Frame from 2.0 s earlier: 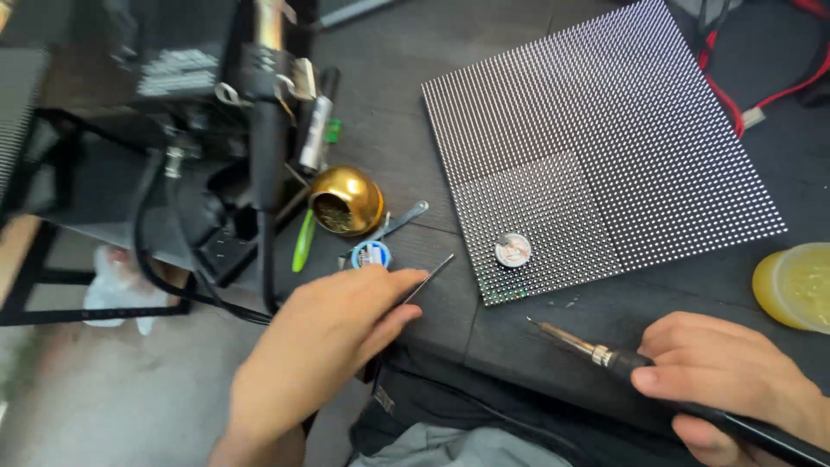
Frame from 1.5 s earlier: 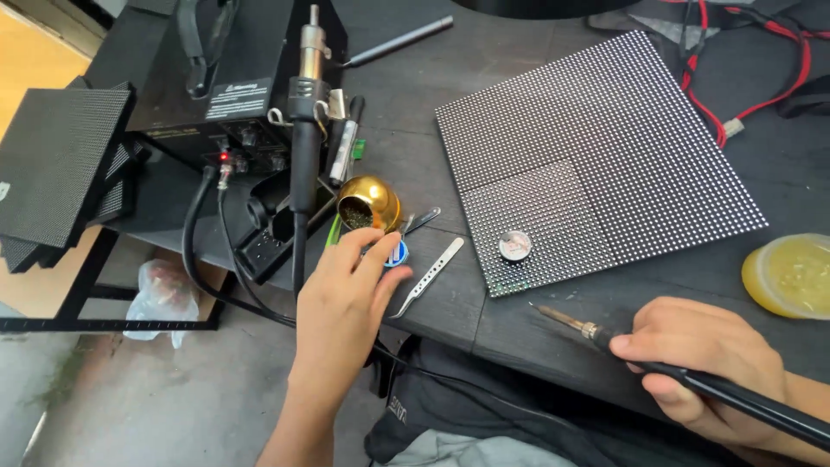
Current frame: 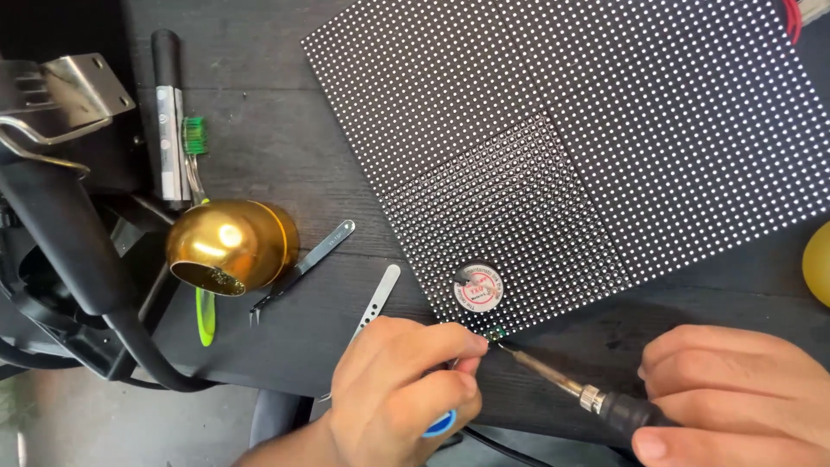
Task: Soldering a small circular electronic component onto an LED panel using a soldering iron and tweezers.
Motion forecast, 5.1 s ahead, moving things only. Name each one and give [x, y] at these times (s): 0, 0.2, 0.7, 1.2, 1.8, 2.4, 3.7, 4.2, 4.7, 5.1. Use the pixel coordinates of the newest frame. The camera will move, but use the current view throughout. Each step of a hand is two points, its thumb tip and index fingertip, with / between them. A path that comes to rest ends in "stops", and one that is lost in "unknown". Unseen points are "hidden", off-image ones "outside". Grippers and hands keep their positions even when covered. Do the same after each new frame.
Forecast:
blue solder wire spool: [438, 420] [448, 409] [447, 405] [452, 401] [452, 400] [452, 399] [422, 397] [309, 408] [305, 341] [302, 307]
left hand: [474, 352]/[464, 382] [482, 360]/[468, 365] [489, 352]/[466, 367] [492, 347]/[473, 364] [489, 347]/[470, 363] [487, 348]/[471, 362] [462, 348]/[449, 347] [361, 388]/[348, 368] [355, 344]/[310, 305] [354, 360]/[319, 351]
right hand: [656, 458]/[645, 436] [650, 457]/[647, 436] [641, 448]/[639, 437] [638, 447]/[634, 434] [635, 443]/[632, 432] [633, 444]/[631, 434] [635, 446]/[631, 433] [637, 449]/[632, 436] [646, 455]/[638, 437] [649, 456]/[637, 437]

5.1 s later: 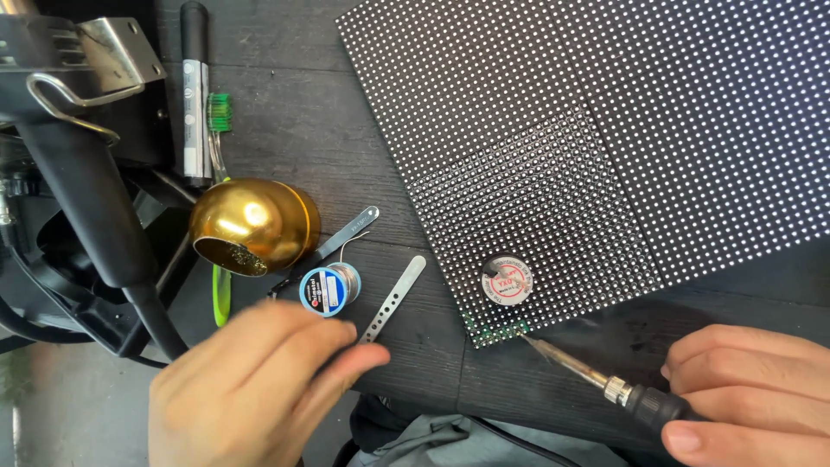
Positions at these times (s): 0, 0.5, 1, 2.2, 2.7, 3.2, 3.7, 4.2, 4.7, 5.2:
silver curved tweezers: [383, 315] [375, 337] [393, 409] [427, 358] stops
left hand: [381, 339]/[346, 328] [363, 357]/[363, 321] [447, 391]/[453, 388] [475, 338]/[461, 338] stops

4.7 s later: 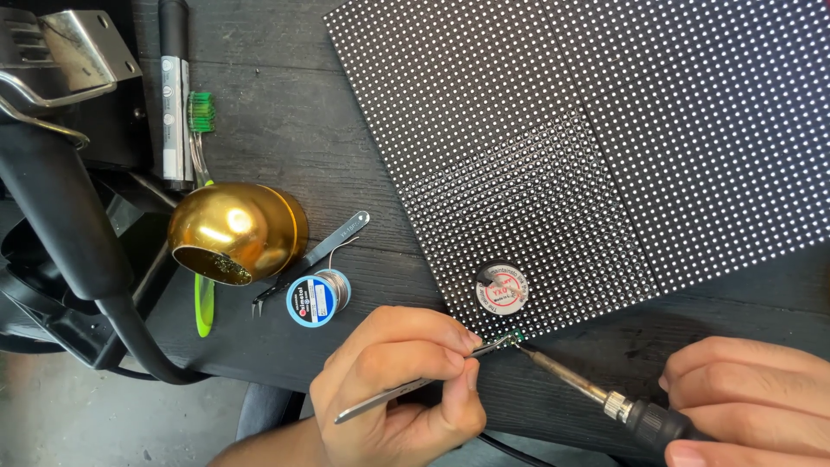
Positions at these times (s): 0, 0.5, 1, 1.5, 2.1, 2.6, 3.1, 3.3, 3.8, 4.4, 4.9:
black-handled soldering iron: [655, 424] [656, 422] [656, 423] [657, 424] [657, 425] [658, 428] [658, 438] [660, 440] [671, 453] outside outside
silver curved tweezers: [420, 381] [420, 383] [422, 383] [422, 384] [421, 384] [421, 385] [425, 388] [426, 389] outside [95, 392] [92, 382]
gold ball-shaped tip cleaner: [237, 233] [237, 233] [237, 233] [237, 233] [237, 233] [237, 233] [237, 233] [237, 233] [237, 233] [233, 267] [252, 247]
left hand: [472, 353]/[456, 362] [472, 356]/[456, 364] [472, 358]/[456, 366] [476, 359]/[457, 364] [474, 359]/[456, 366] [473, 358]/[456, 367] [476, 363]/[457, 369] [477, 365]/[456, 369] outside [76, 382]/[64, 338] [97, 371]/[81, 350]
right hand: [669, 459]/[668, 447] [673, 461]/[671, 446] [673, 459]/[670, 445] [677, 461]/[671, 449] [677, 461]/[674, 447] [672, 466]/[674, 453] outside/[675, 460] outside/[682, 450] outside outside outside

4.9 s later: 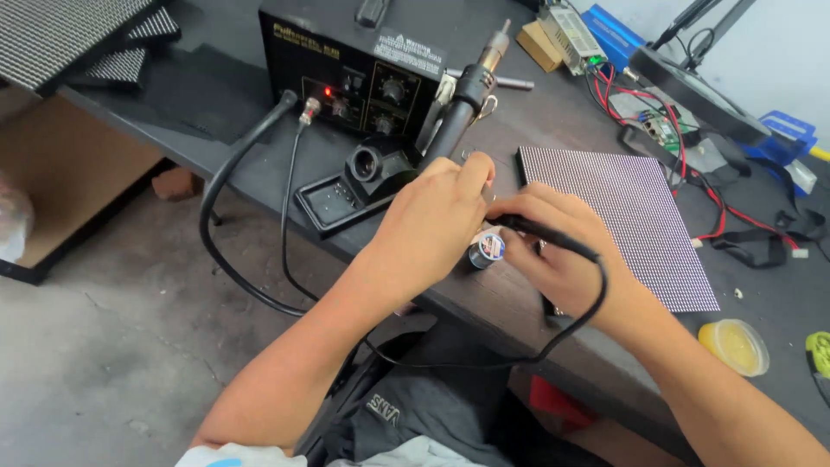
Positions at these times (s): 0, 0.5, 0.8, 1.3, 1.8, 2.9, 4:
black-handled soldering iron: [514, 223] [570, 235] [731, 347] [713, 383] [659, 380] [635, 440] [627, 449]
silver curved tweezers: [487, 200] [489, 195] [531, 193] [593, 265] [589, 277] [589, 271] [584, 271]
gold ball-shaped tip cleaner: [481, 208] [485, 207] [471, 207] [447, 208] stops
left hand: [473, 201]/[479, 189] [476, 198]/[487, 185] [534, 208]/[570, 164] [616, 272]/[618, 267] [605, 280]/[610, 274] [605, 272]/[599, 269] [601, 274]/[595, 268]
right hand: [503, 232]/[486, 220] [571, 248]/[554, 228] [781, 385]/[749, 353] [728, 443]/[721, 436] [689, 414]/[659, 395] [639, 446]/[620, 459] [636, 454]/[603, 458]

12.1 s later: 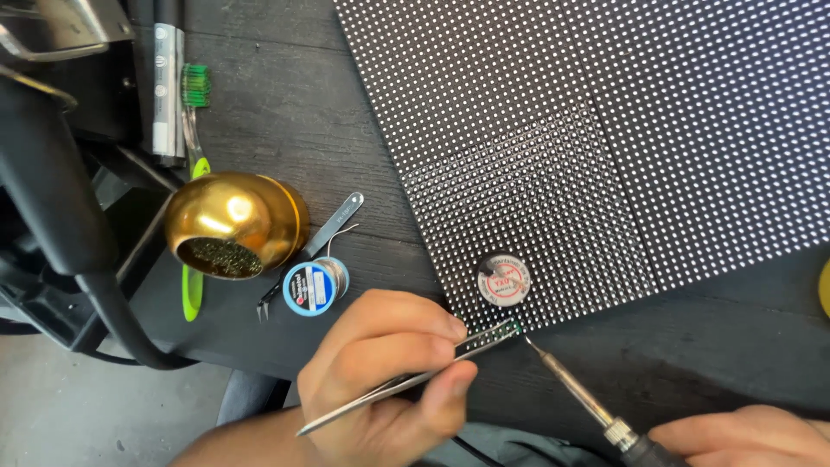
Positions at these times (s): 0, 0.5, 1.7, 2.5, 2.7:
black-handled soldering iron: [652, 457] [599, 421] outside stops
silver curved tweezers: [412, 379] outside outside [137, 378] outside
left hand: [464, 371]/[439, 351] outside outside [209, 372]/[195, 407] outside

